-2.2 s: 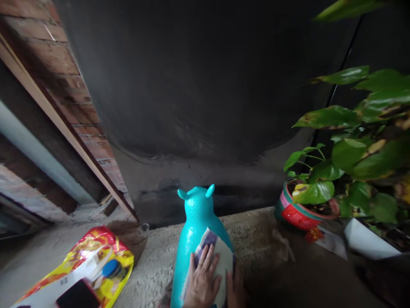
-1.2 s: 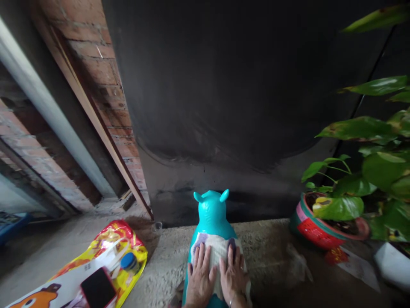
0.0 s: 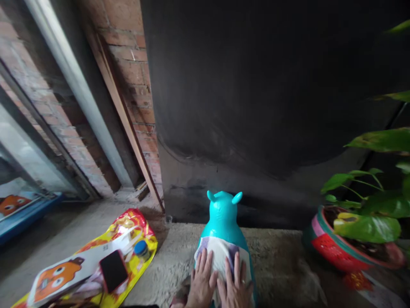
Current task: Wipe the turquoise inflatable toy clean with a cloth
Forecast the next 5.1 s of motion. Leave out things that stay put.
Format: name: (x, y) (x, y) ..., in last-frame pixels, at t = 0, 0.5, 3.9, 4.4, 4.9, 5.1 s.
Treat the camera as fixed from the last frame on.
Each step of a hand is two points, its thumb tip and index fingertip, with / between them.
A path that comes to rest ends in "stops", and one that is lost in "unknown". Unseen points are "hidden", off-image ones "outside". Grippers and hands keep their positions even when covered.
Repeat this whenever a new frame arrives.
white cloth with purple stripes: (221, 265) (218, 263) (203, 298) (210, 254) (212, 282) (217, 298)
left hand: (213, 272)/(210, 253) (210, 269)/(206, 251) (208, 290)/(203, 286) unknown
right hand: (221, 277)/(225, 260) (217, 283)/(216, 263) outside (207, 258)/(201, 251) (216, 300)/(210, 282) outside/(220, 303)

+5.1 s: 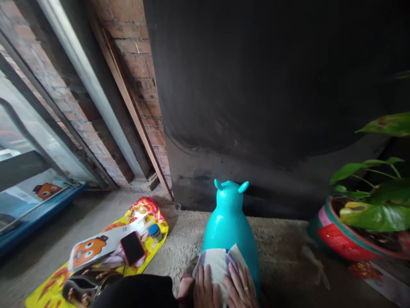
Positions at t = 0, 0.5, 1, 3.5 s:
white cloth with purple stripes: (221, 274) (224, 234) (229, 265) (232, 270)
left hand: (210, 284)/(207, 269) (217, 239)/(213, 228) (219, 272)/(216, 252) (229, 279)/(234, 259)
right hand: (230, 294)/(224, 277) (229, 240)/(226, 227) (232, 285)/(237, 268) (236, 297)/(251, 281)

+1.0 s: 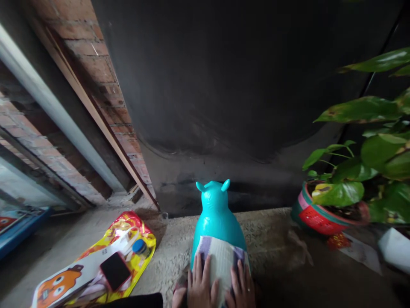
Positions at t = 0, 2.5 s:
left hand: (211, 276)/(207, 256) (222, 282)/(224, 260)
right hand: (225, 287)/(230, 268) (230, 298)/(243, 278)

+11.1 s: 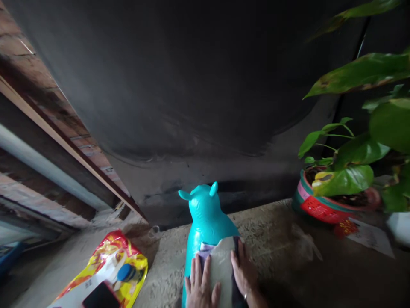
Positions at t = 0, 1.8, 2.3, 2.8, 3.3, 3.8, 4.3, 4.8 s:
white cloth with purple stripes: (218, 269) (211, 258) (214, 275) (208, 252) (213, 270) (217, 284) (209, 302) (214, 291)
left hand: (212, 282)/(206, 260) (205, 263)/(198, 247) unknown
right hand: (231, 254)/(231, 243) (222, 239)/(228, 230) (219, 282)/(229, 266) (215, 240)/(222, 226) (224, 274)/(231, 256) unknown

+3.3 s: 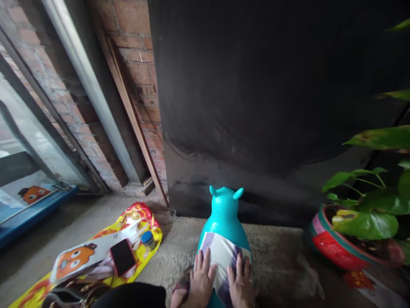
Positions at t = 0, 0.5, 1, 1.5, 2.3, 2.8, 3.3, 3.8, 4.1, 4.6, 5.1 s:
white cloth with purple stripes: (222, 261) (225, 272) (224, 277) (223, 276) (228, 302) (225, 263) (222, 247) (222, 265) (222, 258) (221, 249) (222, 263)

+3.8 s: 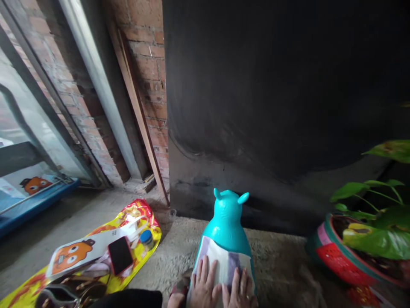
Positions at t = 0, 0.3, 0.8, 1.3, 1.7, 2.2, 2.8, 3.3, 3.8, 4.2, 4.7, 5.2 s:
white cloth with purple stripes: (223, 269) (222, 262) (222, 253) (223, 267) (223, 246) (226, 259) (225, 270) (222, 259) (222, 277) (222, 252) (222, 269) (220, 247)
left hand: (216, 282)/(214, 260) (217, 276)/(215, 254) (218, 267)/(215, 247) (218, 287)/(214, 261) (226, 254)/(219, 234) (235, 282)/(231, 252) (222, 294)/(216, 265) (222, 277)/(214, 251) (217, 302)/(213, 271) (214, 276)/(211, 238) (214, 273)/(211, 249) (218, 233)/(207, 226)
right hand: (227, 280)/(235, 268) (230, 254)/(239, 246) (230, 248)/(238, 241) (232, 271)/(239, 260) (236, 228)/(239, 221) (243, 261)/(245, 253) (231, 272)/(238, 259) (228, 260)/(235, 249) (227, 292)/(226, 271) (225, 253)/(222, 237) (215, 286)/(219, 267) (208, 258)/(212, 242)

